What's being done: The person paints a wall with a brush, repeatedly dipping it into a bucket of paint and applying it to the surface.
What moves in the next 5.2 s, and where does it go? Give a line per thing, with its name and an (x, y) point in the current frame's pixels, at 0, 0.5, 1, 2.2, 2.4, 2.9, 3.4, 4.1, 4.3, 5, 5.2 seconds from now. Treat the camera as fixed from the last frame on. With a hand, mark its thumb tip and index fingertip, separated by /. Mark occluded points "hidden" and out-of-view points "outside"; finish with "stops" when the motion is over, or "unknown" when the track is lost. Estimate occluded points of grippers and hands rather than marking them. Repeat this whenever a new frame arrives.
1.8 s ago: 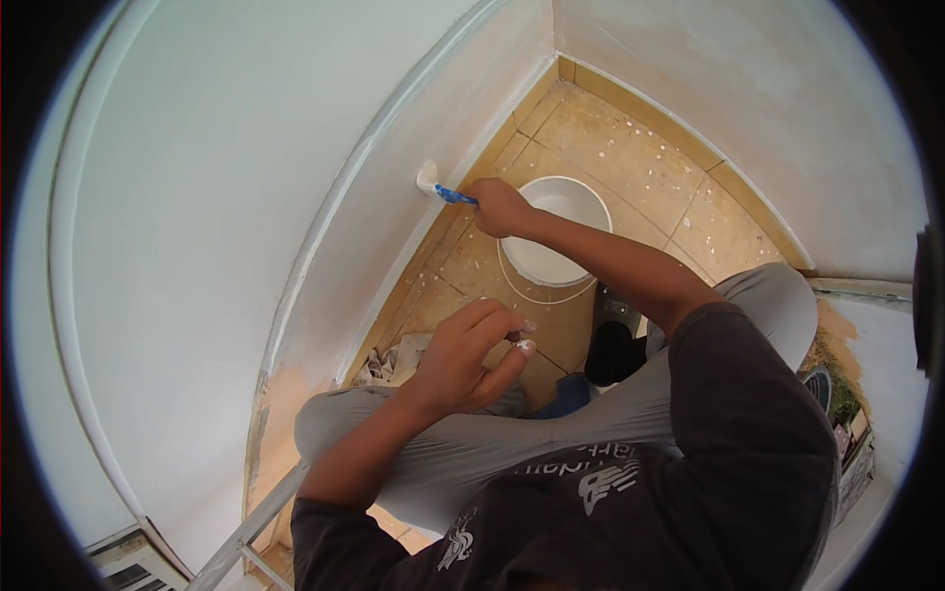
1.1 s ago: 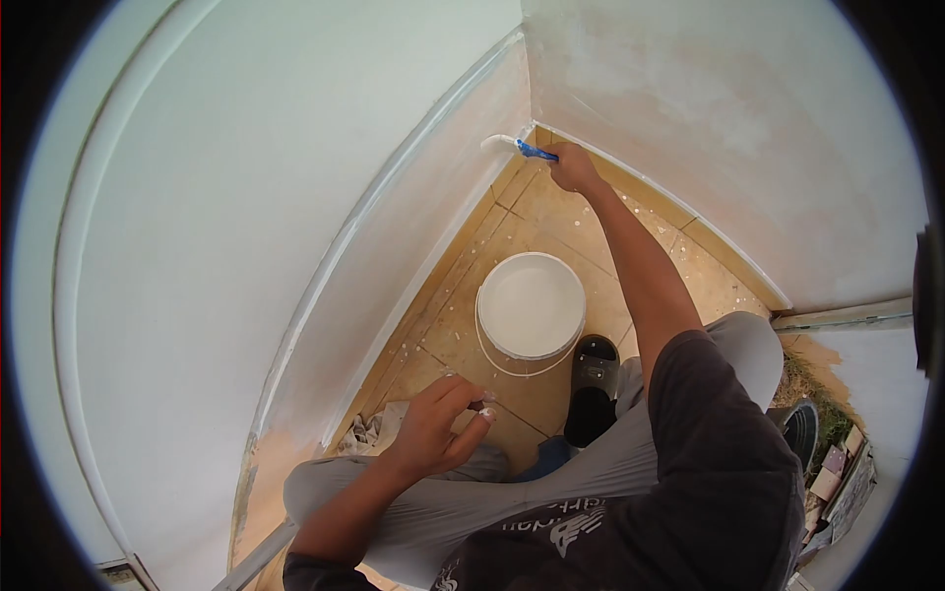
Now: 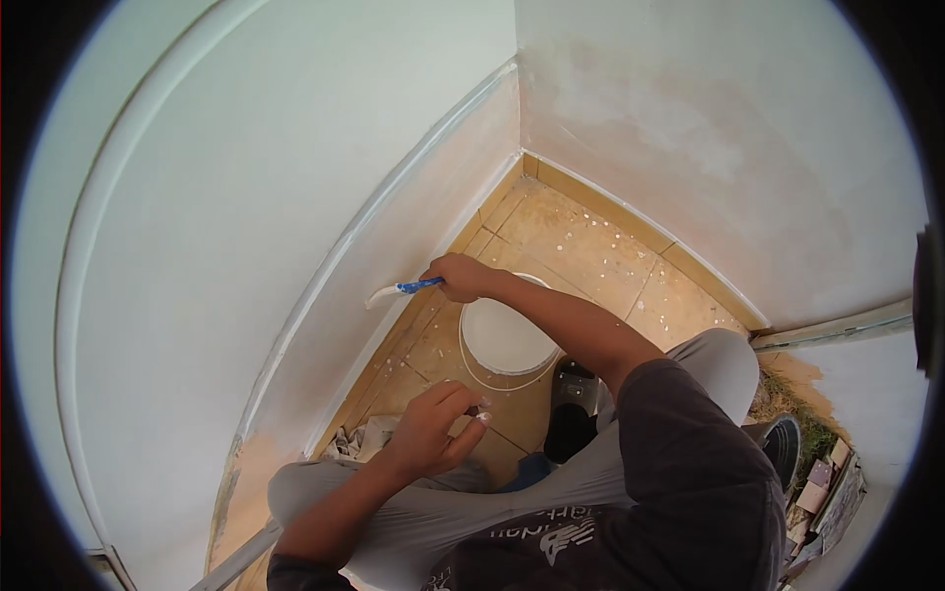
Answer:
blue-handled paintbrush: (406, 288) (539, 130) (502, 180) (531, 136) (516, 154) (494, 61) (508, 130) (516, 161) (549, 178) (500, 303) (496, 314)
left hand: (484, 422)/(482, 407) (475, 422)/(473, 408) (476, 424)/(475, 411) (454, 433)/(448, 417) (454, 433)/(449, 416) (439, 436)/(433, 422) (435, 430)/(431, 413) (427, 449)/(421, 432) (436, 472)/(425, 456) (433, 470)/(418, 447) (433, 469)/(420, 449)
right hand: (441, 286)/(422, 283) (558, 150)/(551, 140) (516, 199)/(509, 190) (533, 146)/(536, 139) (523, 156)/(520, 149) (501, 61)/(508, 61) (504, 153)/(503, 151) (527, 165)/(527, 159) (562, 172)/(562, 165) (496, 296)/(502, 287) (494, 313)/(495, 302)

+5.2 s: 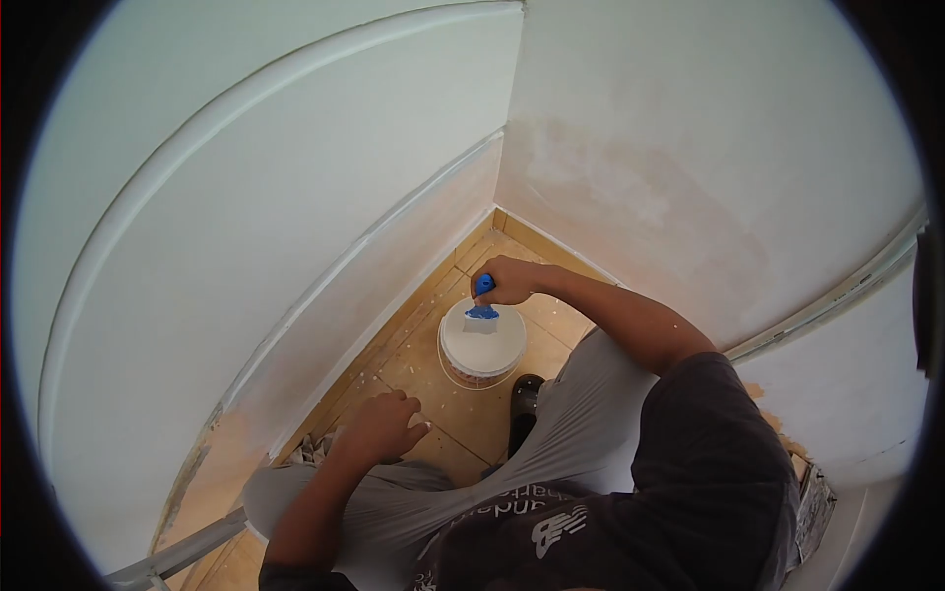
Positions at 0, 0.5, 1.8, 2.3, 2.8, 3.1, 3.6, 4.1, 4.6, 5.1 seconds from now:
blue-handled paintbrush: (481, 306) (466, 319) (479, 294) (475, 298) stops
left hand: (427, 427)/(413, 413) (420, 422)/(405, 414) (425, 427)/(422, 421) (423, 435)/(419, 429) (416, 423)/(423, 405) (416, 425)/(422, 413) (409, 442)/(412, 434) (407, 443)/(409, 438) (435, 437)/(425, 426) (435, 435)/(426, 427)
right hand: (481, 303)/(481, 298) (477, 306)/(472, 304) (480, 273)/(488, 274) (478, 277)/(484, 278) (475, 281)/(482, 282) stops

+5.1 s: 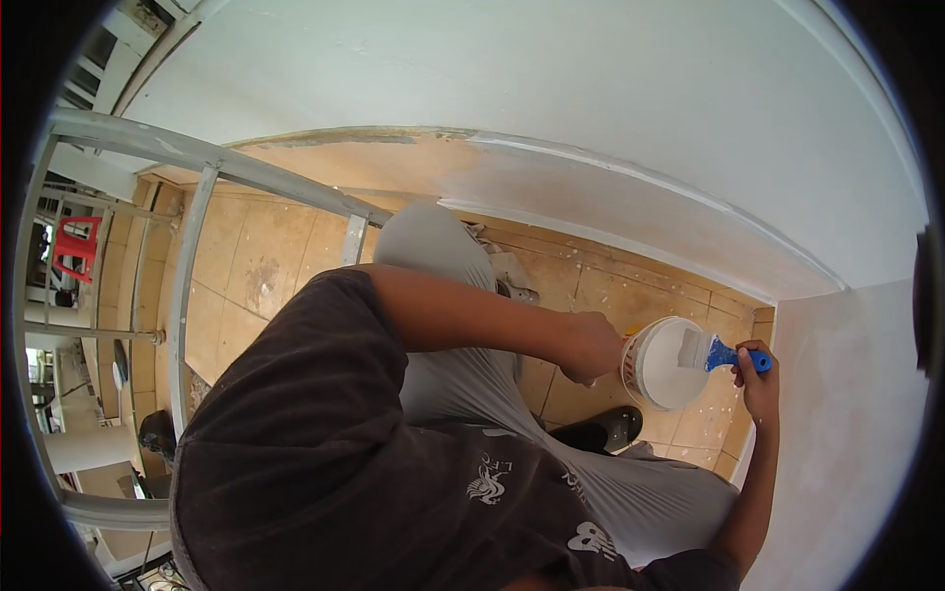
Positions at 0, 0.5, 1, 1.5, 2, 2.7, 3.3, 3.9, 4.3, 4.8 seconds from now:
blue-handled paintbrush: (721, 355) (719, 354) (718, 355) (719, 354) (720, 354) (722, 355) (702, 368) (709, 361) (697, 352) (694, 357)
left hand: (582, 382)/(585, 367) (582, 382)/(584, 367) (580, 383)/(583, 366) (580, 382)/(580, 361) (582, 382)/(583, 361) (587, 382)/(590, 361) (589, 385)/(598, 368) (588, 387)/(599, 370) (587, 392)/(601, 377) (591, 393)/(602, 377)
right hand: (742, 349)/(737, 353) (741, 349)/(737, 353) (740, 348)/(737, 352) (739, 349)/(735, 353) (736, 349)/(732, 353) (736, 351)/(732, 355) (693, 376)/(697, 371) (695, 369)/(694, 365) (684, 363)/(687, 363) (676, 368)/(687, 373)

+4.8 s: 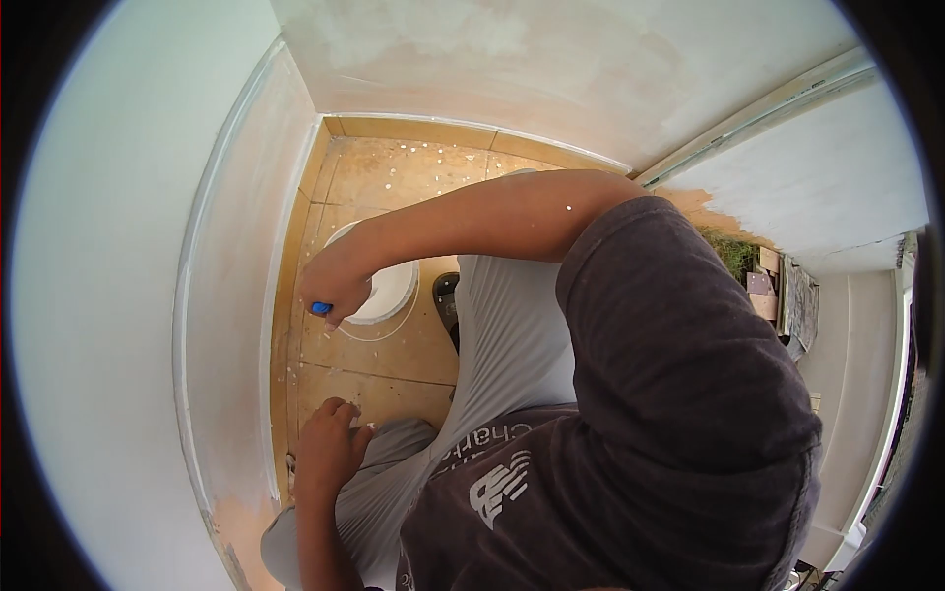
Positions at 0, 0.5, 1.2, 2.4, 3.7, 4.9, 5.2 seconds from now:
blue-handled paintbrush: (319, 309) (321, 306) (314, 292) (385, 93) hidden hidden (447, 115)
left hand: (371, 432)/(356, 417) (369, 435)/(353, 421) (370, 435)/(352, 422) (325, 430)/(313, 424) (318, 452)/(317, 443) (325, 435)/(315, 428) (332, 433)/(319, 426)
right hand: (331, 334)/(342, 306) (331, 332)/(338, 311) (320, 321)/(326, 305) (402, 117)/(408, 115) (446, 140)/(446, 139) (543, 146)/(545, 143) (455, 113)/(457, 115)

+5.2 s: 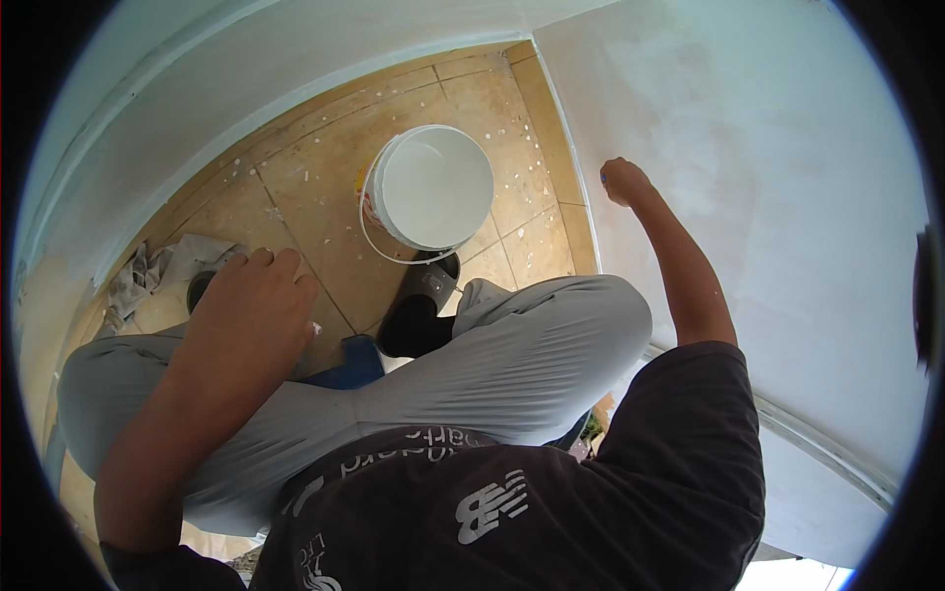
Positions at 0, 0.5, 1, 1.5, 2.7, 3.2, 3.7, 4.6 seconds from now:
blue-handled paintbrush: (605, 176) (555, 30) (601, 194) hidden (687, 186) (679, 187) (548, 164) (518, 170)
left hand: (304, 336)/(293, 311) (294, 311)/(279, 286) (298, 313)/(290, 281) (352, 351)/(346, 313) (308, 328)/(293, 297) (310, 327)/(293, 293) (284, 318)/(262, 289) (317, 273)/(296, 251)
right hand: (612, 184)/(609, 184) (538, 58)/(542, 59) (590, 222)/(591, 219) (613, 335)/(611, 335) (726, 194)/(703, 184) (740, 194)/(709, 183) (592, 110)/(573, 132) (526, 126)/(529, 148)

